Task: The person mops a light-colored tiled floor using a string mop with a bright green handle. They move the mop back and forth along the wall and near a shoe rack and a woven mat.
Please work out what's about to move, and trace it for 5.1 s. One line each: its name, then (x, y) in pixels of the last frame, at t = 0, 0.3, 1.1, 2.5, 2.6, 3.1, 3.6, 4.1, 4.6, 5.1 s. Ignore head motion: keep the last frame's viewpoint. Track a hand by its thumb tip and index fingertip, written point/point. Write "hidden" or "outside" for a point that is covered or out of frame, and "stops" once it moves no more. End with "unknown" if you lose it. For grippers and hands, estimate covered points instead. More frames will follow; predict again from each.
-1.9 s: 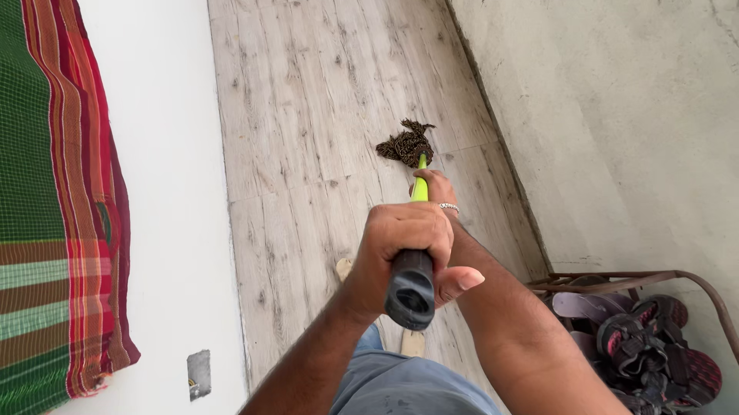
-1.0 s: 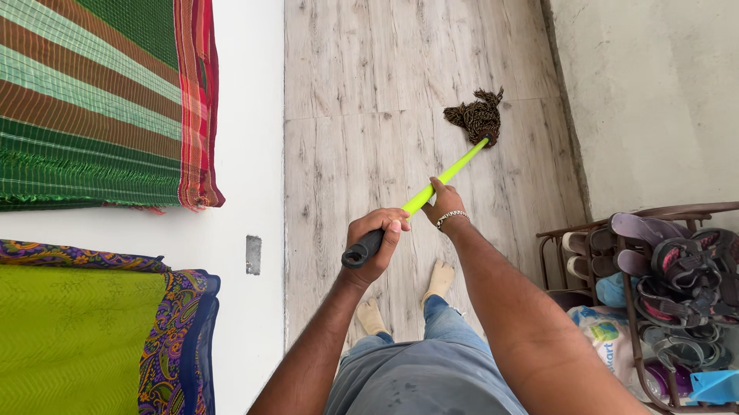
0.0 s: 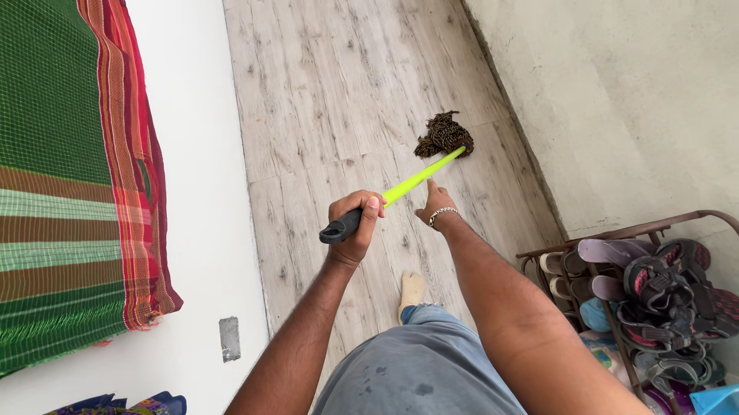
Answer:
string mop with bright green handle: (413, 181) (407, 175) (477, 182) (551, 129) (553, 122) (538, 110) (454, 81) (435, 90) (516, 128) (510, 109)
left hand: (375, 197)/(380, 211) (375, 183)/(377, 190) (482, 218)/(461, 212) (536, 140)/(515, 134) (526, 122)/(512, 117) (506, 43)/(491, 42) (367, 45)/(365, 68) (357, 54)/(356, 74) (480, 41)/(487, 52) (468, 40)/(456, 55)
right hand: (416, 214)/(431, 180) (409, 189)/(407, 166) (474, 194)/(477, 187) (545, 165)/(556, 164) (549, 158)/(560, 156) (527, 155)/(545, 157) (444, 121)/(458, 110) (440, 128)/(442, 122) (508, 173)/(517, 174) (504, 154)/(507, 146)

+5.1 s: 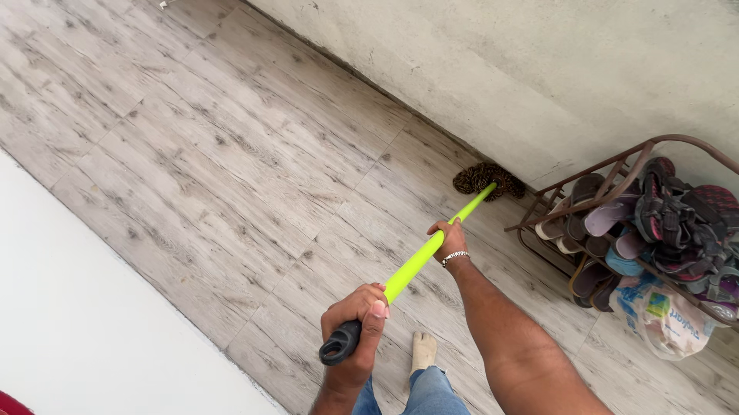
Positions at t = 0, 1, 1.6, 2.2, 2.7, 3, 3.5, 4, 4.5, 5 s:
string mop with bright green handle: (432, 244) (440, 281) (337, 259) (359, 286) (456, 294) (412, 295) (316, 344) (431, 316) (430, 291) (297, 297)
left hand: (381, 301)/(380, 326) (390, 343)/(382, 366) (344, 378)/(334, 407) outside (431, 407)/outside outside outside outside (377, 392)/outside outside
right hand: (433, 242)/(431, 234) (435, 267)/(440, 264) (330, 256)/(336, 248) (355, 268)/(358, 264) (449, 270)/(450, 262) (407, 273)/(404, 265) (306, 317)/(311, 308) (420, 283)/(426, 280) (422, 265)/(431, 265) (300, 280)/(303, 268)

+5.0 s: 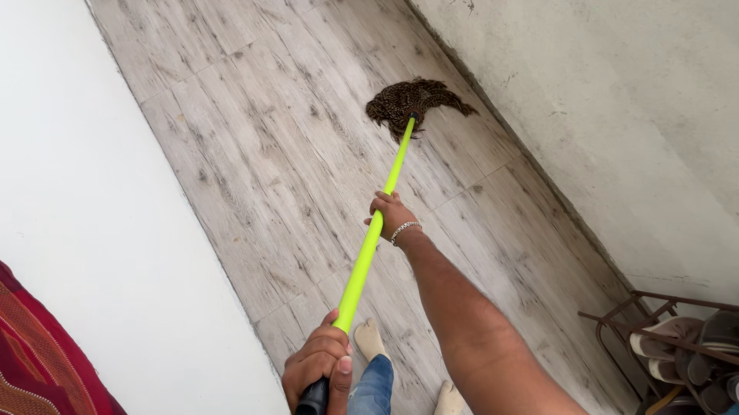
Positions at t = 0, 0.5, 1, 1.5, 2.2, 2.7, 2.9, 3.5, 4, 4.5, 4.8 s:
string mop with bright green handle: (375, 227) (399, 251) (451, 230) (467, 186) (576, 330) (544, 350) (494, 413) outside (554, 370) outside outside
left hand: (348, 351)/(337, 378) (339, 357)/(331, 379) (432, 326)/(416, 353) (542, 290)/(532, 321) outside outside outside outside outside outside outside
right hand: (366, 222)/(374, 212) (402, 240)/(406, 239) (442, 222)/(442, 218) (436, 184)/(442, 181) (511, 284)/(514, 277) (493, 293)/(490, 282) (456, 354)/(447, 343) outside (500, 310)/(503, 294) (416, 406)/(386, 361) outside

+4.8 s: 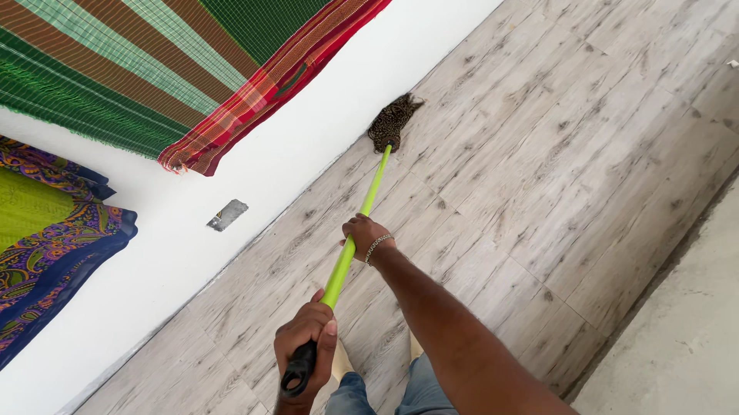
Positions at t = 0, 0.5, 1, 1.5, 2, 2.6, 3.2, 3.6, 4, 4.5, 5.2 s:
string mop with bright green handle: (348, 251) (462, 315) (420, 304) (311, 255) (482, 247) (573, 303) (387, 212) (360, 195) (473, 222) (486, 199) (440, 130)
left hand: (332, 324)/(321, 347) (427, 367)/(410, 373) (358, 358)/(342, 364) (258, 311)/(256, 334) (500, 316)/(478, 317) (564, 334)/(542, 335) (343, 251)/(334, 270) (325, 229)/(312, 246) (442, 215)/(424, 223) (454, 177)/(444, 189) (448, 143)/(434, 150)
right hand: (341, 246)/(350, 241) (462, 298)/(469, 300) (429, 288)/(436, 284) (321, 249)/(324, 242) (467, 237)/(476, 234) (554, 292)/(568, 289) (386, 215)/(392, 211) (362, 201)/(369, 197) (471, 229)/(480, 231) (478, 211)/(484, 211) (427, 147)/(434, 145)

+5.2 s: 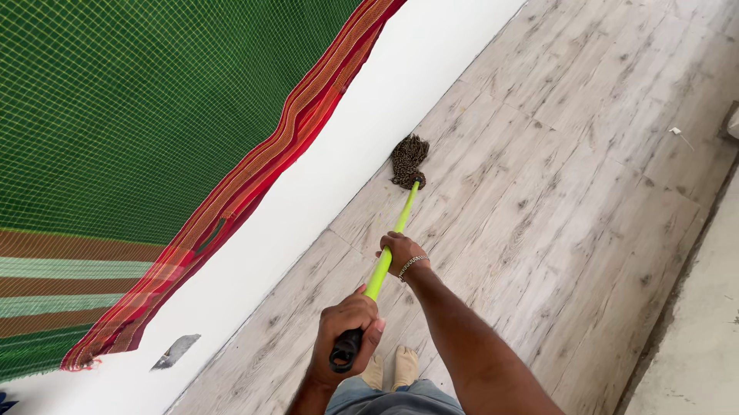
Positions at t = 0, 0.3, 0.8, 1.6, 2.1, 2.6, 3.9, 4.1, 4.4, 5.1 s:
string mop with bright green handle: (385, 259) (456, 263) (570, 334) (448, 276) (381, 268) (518, 349) (449, 315) (514, 338) (553, 356) (369, 304)
left hand: (381, 322)/(366, 335) (460, 322)/(439, 325) (580, 395)/(555, 383) (429, 333)/(418, 348) (369, 342)/(353, 360) (500, 411)/(481, 414) (434, 392)/(415, 400) (504, 397)/(483, 400) (546, 404)/(527, 403) (336, 379)/(323, 399)
right hand: (379, 254)/(386, 250) (444, 254)/(452, 254) (545, 319)/(554, 321) (441, 274)/(441, 266) (372, 265)/(381, 260) (503, 326)/(510, 329) (436, 299)/(443, 296) (498, 319)/(506, 317) (529, 338)/(538, 338) (368, 303)/(364, 291)

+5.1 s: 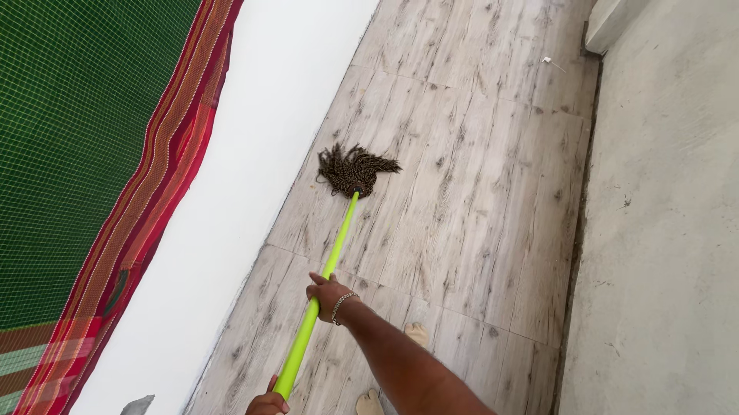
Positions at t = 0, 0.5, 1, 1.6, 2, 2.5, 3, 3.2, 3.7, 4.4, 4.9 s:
string mop with bright green handle: (313, 308) (424, 268) (496, 254) (330, 246) (383, 226) (434, 286) (271, 318) (249, 324) (262, 252) (257, 160) (247, 149)
left hand: (283, 390)/(276, 414) (405, 327)/(391, 341) (488, 294)/(472, 298) (320, 309)/(310, 332) (378, 270)/(367, 284) (402, 340)/(388, 349) (221, 405)/outside (220, 385)/(212, 406) (247, 296)/(230, 310) (254, 192)/(233, 203) (227, 177)/(214, 191)
right hand: (320, 308)/(312, 297) (416, 264)/(423, 258) (483, 255)/(491, 249) (329, 253)/(331, 245) (376, 230)/(382, 224) (433, 276)/(440, 273) (283, 313)/(287, 300) (256, 324)/(261, 306) (268, 264)/(274, 260) (260, 197)/(266, 193) (252, 188)/(254, 185)

